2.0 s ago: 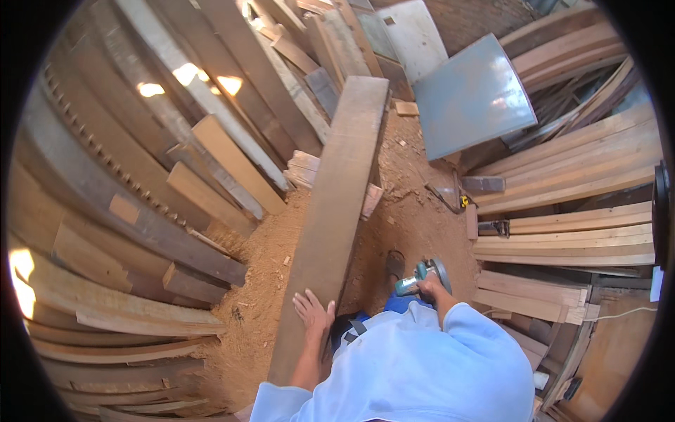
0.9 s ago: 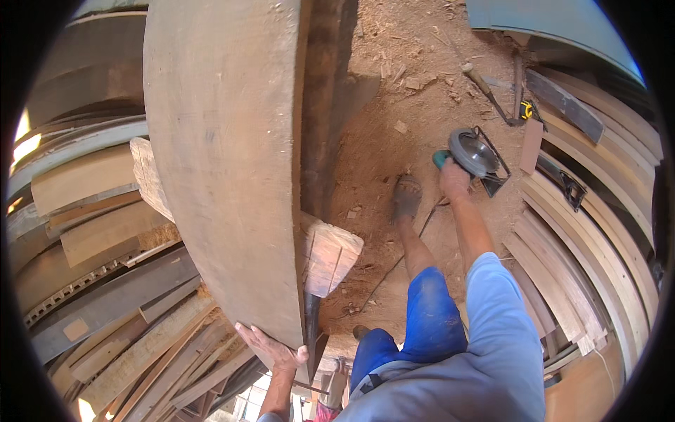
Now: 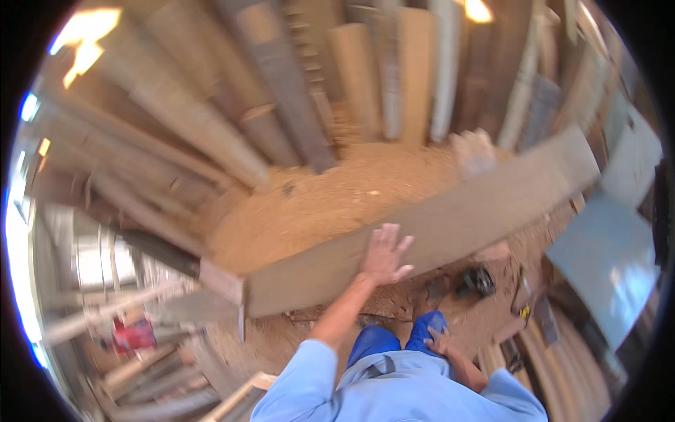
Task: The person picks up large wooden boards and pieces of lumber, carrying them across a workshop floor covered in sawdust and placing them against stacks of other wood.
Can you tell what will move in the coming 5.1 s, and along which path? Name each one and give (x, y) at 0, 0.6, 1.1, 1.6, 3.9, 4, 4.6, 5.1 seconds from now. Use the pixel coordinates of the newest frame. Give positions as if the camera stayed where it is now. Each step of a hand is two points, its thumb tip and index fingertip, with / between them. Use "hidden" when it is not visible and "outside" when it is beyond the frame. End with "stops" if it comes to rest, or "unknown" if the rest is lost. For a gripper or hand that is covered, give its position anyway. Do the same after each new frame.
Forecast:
L-shaped wooden jig: (224, 285) (224, 285) (224, 285) (216, 279) (195, 286) stops
left hand: (411, 267)/(409, 236) (351, 362)/(354, 358) (274, 339)/(264, 337) (251, 310)/(232, 303) (204, 306)/(200, 306) stops
right hand: (425, 342)/(430, 331) (427, 327)/(432, 324) (312, 279)/(314, 268) (249, 278)/(252, 269) (230, 221)/(240, 212) (239, 218)/(247, 210) (294, 208)/(303, 193) (308, 222)/(320, 217)

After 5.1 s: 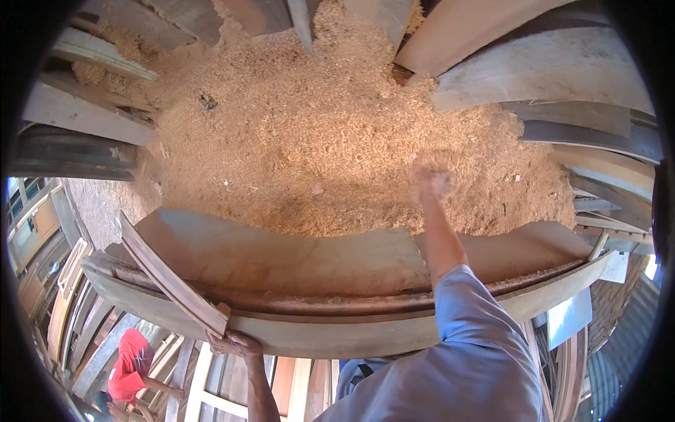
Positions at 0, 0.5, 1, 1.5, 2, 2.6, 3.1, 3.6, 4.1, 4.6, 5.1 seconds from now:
L-shaped wooden jig: (177, 283) (178, 268) (185, 357) outside (205, 419) (151, 328) (138, 334) stops
long wide wooden board: (178, 420) (178, 420) (178, 420) (178, 420) (178, 420) (178, 420) (178, 420) (178, 420) (178, 420) outside outside
left hand: (231, 334)/(209, 328) (233, 324)/(211, 320) (234, 337)/(223, 336) (261, 408)/(255, 402) (257, 395)/(261, 393) (232, 350)/(228, 343) (261, 322)/(268, 318) (196, 336)/(199, 333) (178, 369)/(184, 370) (188, 406)/(197, 408) (199, 410)/(200, 404)
right hand: (426, 170)/(445, 172) (266, 136)/(279, 119) (332, 342)/(317, 323) (314, 343)/(304, 322) (253, 409)/(249, 399) (203, 321)/(198, 311) (155, 324)/(150, 314) (182, 300)/(183, 294) (148, 269)/(146, 268) (142, 337)/(143, 333) (170, 389)/(169, 386)

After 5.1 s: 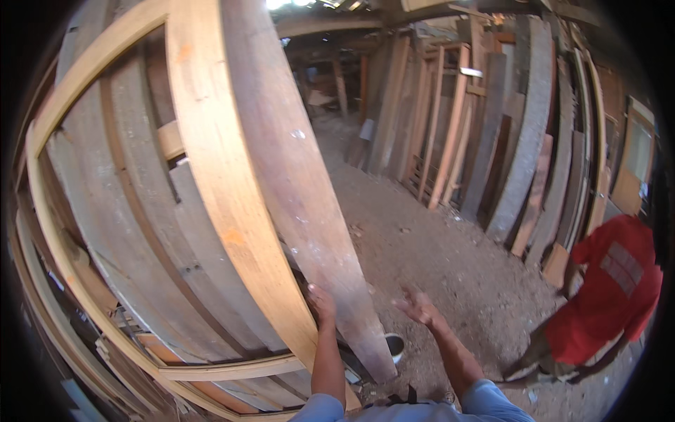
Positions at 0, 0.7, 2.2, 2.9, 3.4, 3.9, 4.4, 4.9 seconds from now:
long wide wooden board: (297, 169) (298, 160) (316, 157) (364, 230) (348, 176) (354, 142) (349, 133) (347, 134)
left hand: (316, 282)/(323, 286) (312, 286)/(315, 286) (325, 284)/(330, 287) (338, 307)/(336, 311) (361, 314)/(355, 310) (355, 280)/(356, 279) (395, 253)/(380, 248) (410, 249)/(388, 247)
right hand: (398, 304)/(408, 288) (349, 263)/(349, 257) (367, 257)/(358, 254) (360, 216)/(351, 217) (396, 207)/(384, 204) (403, 212)/(392, 208) (423, 243)/(389, 207) (389, 211)/(350, 229)

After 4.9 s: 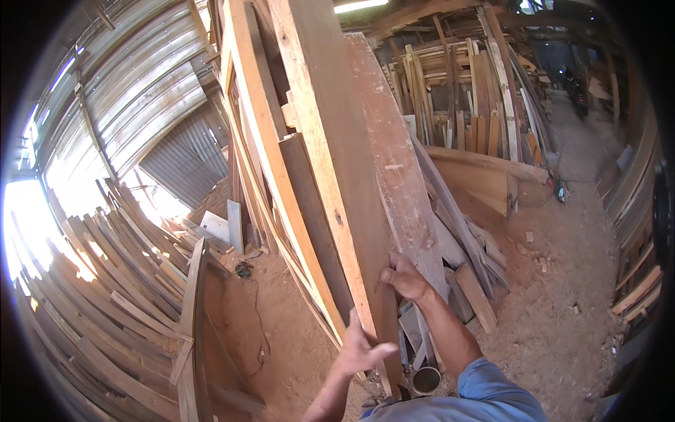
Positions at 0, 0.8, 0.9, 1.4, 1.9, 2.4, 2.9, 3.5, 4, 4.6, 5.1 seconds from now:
long wide wooden board: (343, 169) (411, 136) (424, 132) (436, 126) (406, 116) (388, 119) (387, 118) (419, 203) (407, 246) (427, 253) (399, 271)
left hand: (380, 325)/(372, 302) (379, 301)/(387, 291) (382, 299)/(390, 294) (389, 268)/(398, 278) (378, 257)/(392, 261) (368, 251)/(381, 255) (371, 259)/(374, 259) (381, 343)/(376, 331) (379, 335)/(382, 328) (394, 339)/(401, 345) (387, 386)/(380, 387)
right hand: (385, 276)/(367, 258) (407, 282)/(418, 266) (414, 281)/(424, 268) (422, 273)/(439, 270) (410, 261)/(427, 254) (399, 254)/(413, 241) (396, 256)/(412, 236) (403, 267)/(421, 253) (411, 248)/(423, 233) (417, 215)/(428, 194) (453, 244)/(442, 226)

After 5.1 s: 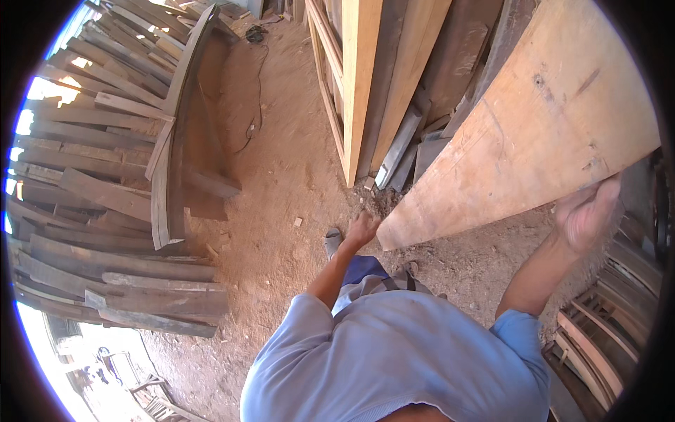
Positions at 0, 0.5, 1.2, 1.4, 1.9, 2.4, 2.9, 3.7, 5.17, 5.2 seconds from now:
long wide wooden board: (538, 132) (492, 166) (492, 166) hidden hidden hidden hidden hidden hidden hidden
left hand: (379, 222)/(370, 216) (339, 289)/(342, 289) (288, 303)/(295, 301) (271, 302)/(281, 299) (244, 318)/(251, 316) (250, 329)/(256, 326) (243, 340)/(248, 338) (239, 331)/(246, 332) (217, 321)/(225, 320) (216, 321)/(224, 320)
right hand: (614, 177)/(607, 133) (441, 283)/(440, 283) (327, 235)/(330, 236) (312, 230)/(317, 230) (181, 231)/(182, 226) (170, 239)/(159, 224) (168, 239)/(158, 225) unknown

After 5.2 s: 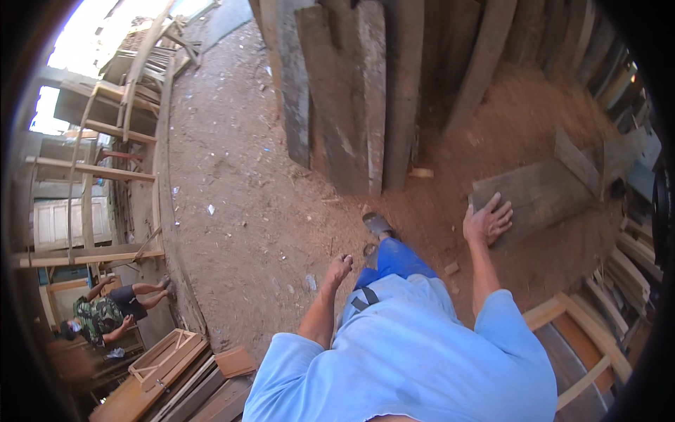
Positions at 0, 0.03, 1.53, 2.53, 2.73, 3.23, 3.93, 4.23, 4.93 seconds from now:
left hand: (350, 255)/(351, 259) (350, 254)/(351, 258) (564, 247)/(557, 244) (608, 164)/(609, 152) (607, 164)/(609, 153) (608, 167)/(610, 155) (632, 143)/(631, 134) (635, 147)/(635, 138) (636, 142)/(639, 136)
right hand: (475, 206)/(501, 194) (474, 206)/(500, 194) (562, 298)/(557, 299) (597, 278)/(594, 279) (598, 276)/(596, 277) (610, 254)/(607, 256) (621, 227)/(617, 231) (627, 216)/(625, 218) (618, 181)/(618, 180)

